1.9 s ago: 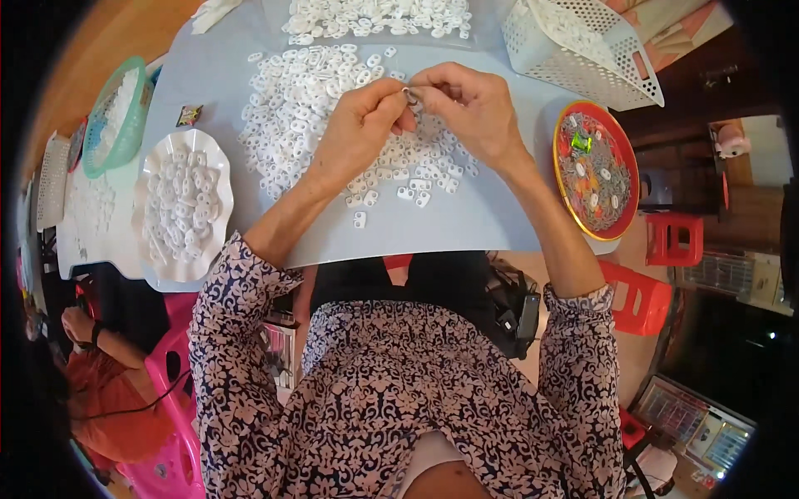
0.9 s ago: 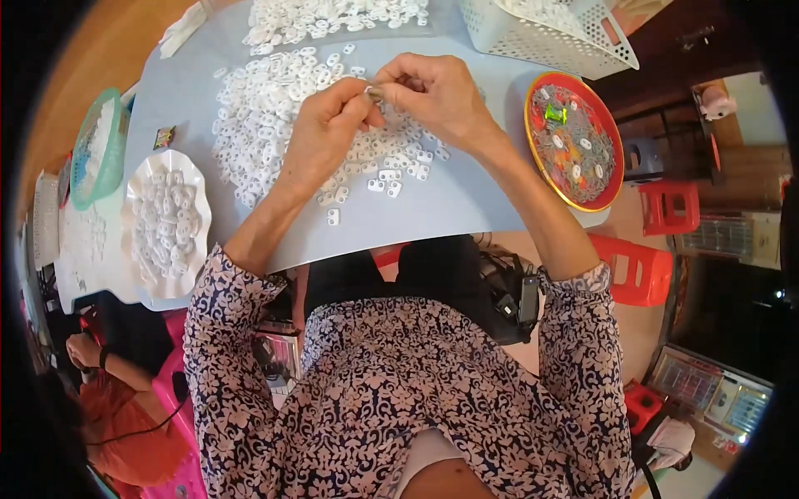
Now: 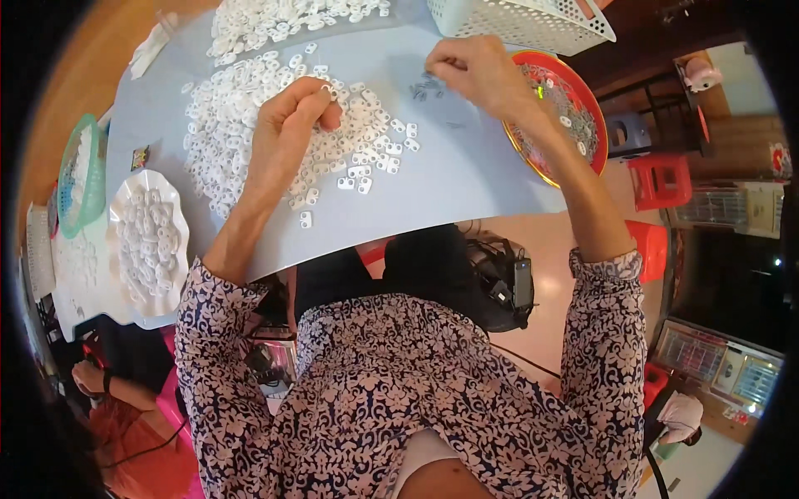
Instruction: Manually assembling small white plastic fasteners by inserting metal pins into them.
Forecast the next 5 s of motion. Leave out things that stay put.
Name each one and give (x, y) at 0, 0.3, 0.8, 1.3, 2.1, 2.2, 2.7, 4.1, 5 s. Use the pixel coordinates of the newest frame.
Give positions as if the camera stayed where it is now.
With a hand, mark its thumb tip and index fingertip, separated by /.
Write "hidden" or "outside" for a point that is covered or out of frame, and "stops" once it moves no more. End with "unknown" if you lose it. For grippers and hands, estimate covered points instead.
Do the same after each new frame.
white plastic fastener base: (328, 91) (336, 95) (338, 99) (338, 101) (343, 102) (343, 101) (352, 102) (366, 115) (364, 113)
left hand: (327, 93)/(339, 105) (330, 97)/(344, 107) (335, 103)/(347, 111) (336, 105)/(347, 111) (335, 106)/(346, 115) (335, 106)/(347, 115) (340, 109)/(352, 114) (358, 124)/(362, 136) (358, 122)/(362, 136)
right hand: (441, 63)/(439, 63) (434, 80)/(433, 78) (427, 86)/(422, 79) (426, 92)/(424, 87) (465, 163)/(464, 160) (463, 161)/(464, 158) (438, 139)/(441, 135) (378, 110)/(373, 101) (372, 105)/(372, 111)

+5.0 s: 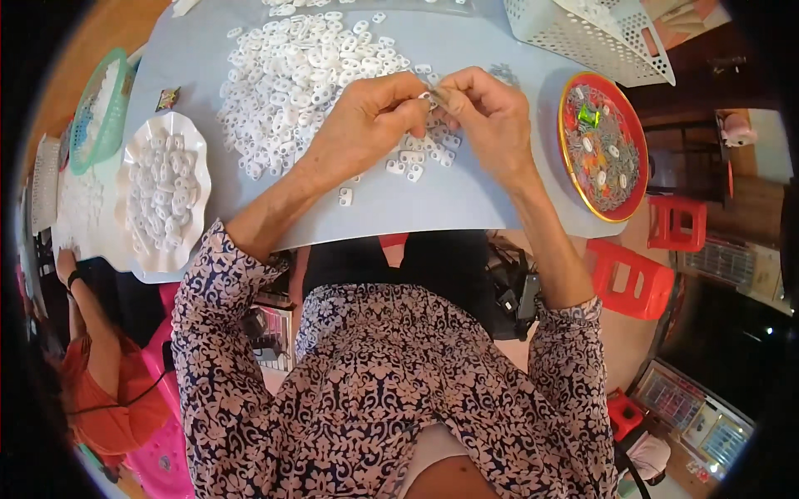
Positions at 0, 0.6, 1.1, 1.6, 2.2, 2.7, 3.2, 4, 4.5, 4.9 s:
white plastic fastener base: (427, 97) (435, 69) (445, 72) (439, 79) (423, 91) (432, 84) (438, 80) (413, 100) (417, 101) (421, 98)
white plastic fastener cap: hidden hidden hidden hidden hidden (400, 77) (412, 74) (412, 78) (419, 86) (420, 86)
left hand: (419, 105)/(419, 121) (396, 69)/(394, 78) (407, 78)/(412, 71) (355, 86)/(357, 75) (358, 100)/(363, 83) (387, 74)/(395, 76) (401, 79)/(410, 84) (397, 74)/(404, 93) (405, 85)/(400, 104) (408, 81)/(405, 107)
right hand: (438, 92)/(434, 97) (436, 65)/(433, 69) (446, 77)/(441, 70) (443, 84)/(438, 75) (430, 97)/(422, 88) (440, 90)/(427, 82) (446, 84)/(431, 71) (425, 104)/(424, 72) stops

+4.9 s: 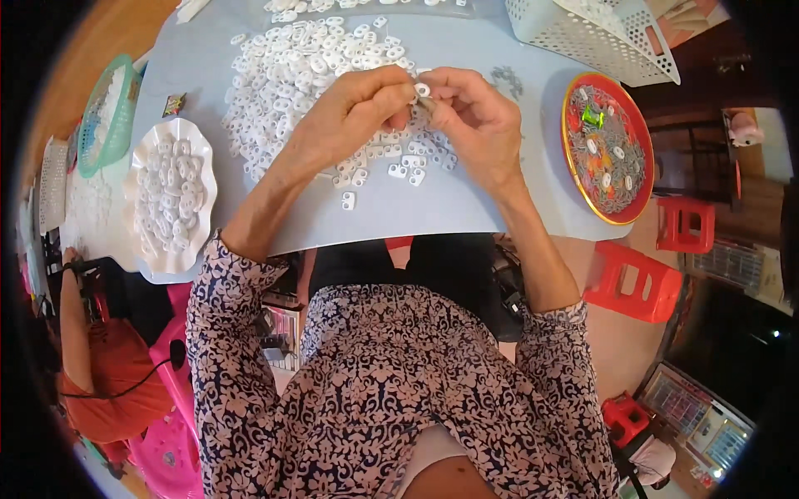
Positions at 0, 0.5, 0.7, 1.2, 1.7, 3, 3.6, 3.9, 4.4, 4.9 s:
white plastic fastener cap: (421, 90) (423, 88) (420, 92) (420, 98) (419, 101) (423, 111) (432, 94) (427, 89) hidden hidden
left hand: (409, 85)/(407, 110) (408, 89)/(412, 109) (405, 90)/(405, 109) (403, 94)/(399, 114) (404, 93)/(398, 116) (414, 99)/(400, 121) (426, 88)/(414, 110) (427, 92)/(415, 110) (394, 96)/(397, 99) (396, 102)/(397, 107)
right hand: (428, 105)/(424, 77) (432, 102)/(429, 76) (428, 106)/(423, 77) (426, 113)/(419, 84) (414, 124)/(417, 89) (413, 124)/(427, 107) (442, 97)/(435, 85) (442, 90)/(433, 81) outside (533, 121)/(531, 119)

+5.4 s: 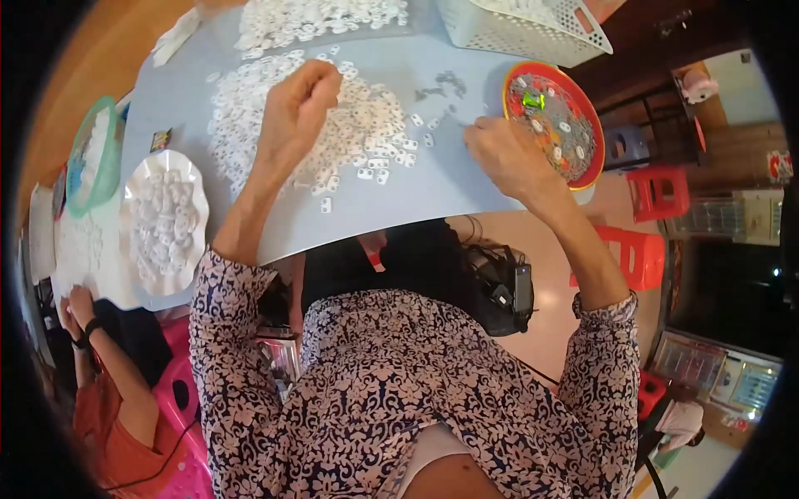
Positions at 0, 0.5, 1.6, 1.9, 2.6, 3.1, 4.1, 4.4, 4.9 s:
left hand: (335, 86)/(338, 91) (288, 69)/(286, 72) (302, 84)/(304, 77) (280, 72)/(282, 67) (327, 85)/(326, 80) (333, 88)/(333, 93) (343, 100)/(352, 100) (357, 104)/(357, 108) (358, 93)/(364, 93)
right hand: (474, 146)/(478, 145) (461, 115)/(469, 114) (453, 114)/(447, 109) (453, 121)/(456, 119) (389, 100)/(383, 89) (378, 88)/(370, 81) (383, 93)/(374, 81) (379, 100)/(369, 91) (379, 92)/(372, 84)

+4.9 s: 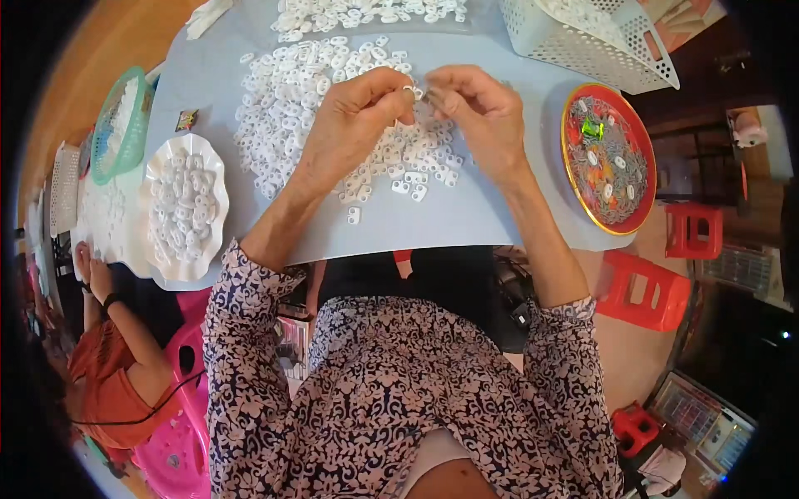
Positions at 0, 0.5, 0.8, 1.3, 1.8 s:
left hand: (408, 97)/(416, 96) (416, 109)/(414, 118) stops
right hand: (432, 98)/(426, 87) (433, 94)/(434, 71) (431, 94)/(431, 72) (436, 89)/(436, 67) (434, 93)/(430, 75)

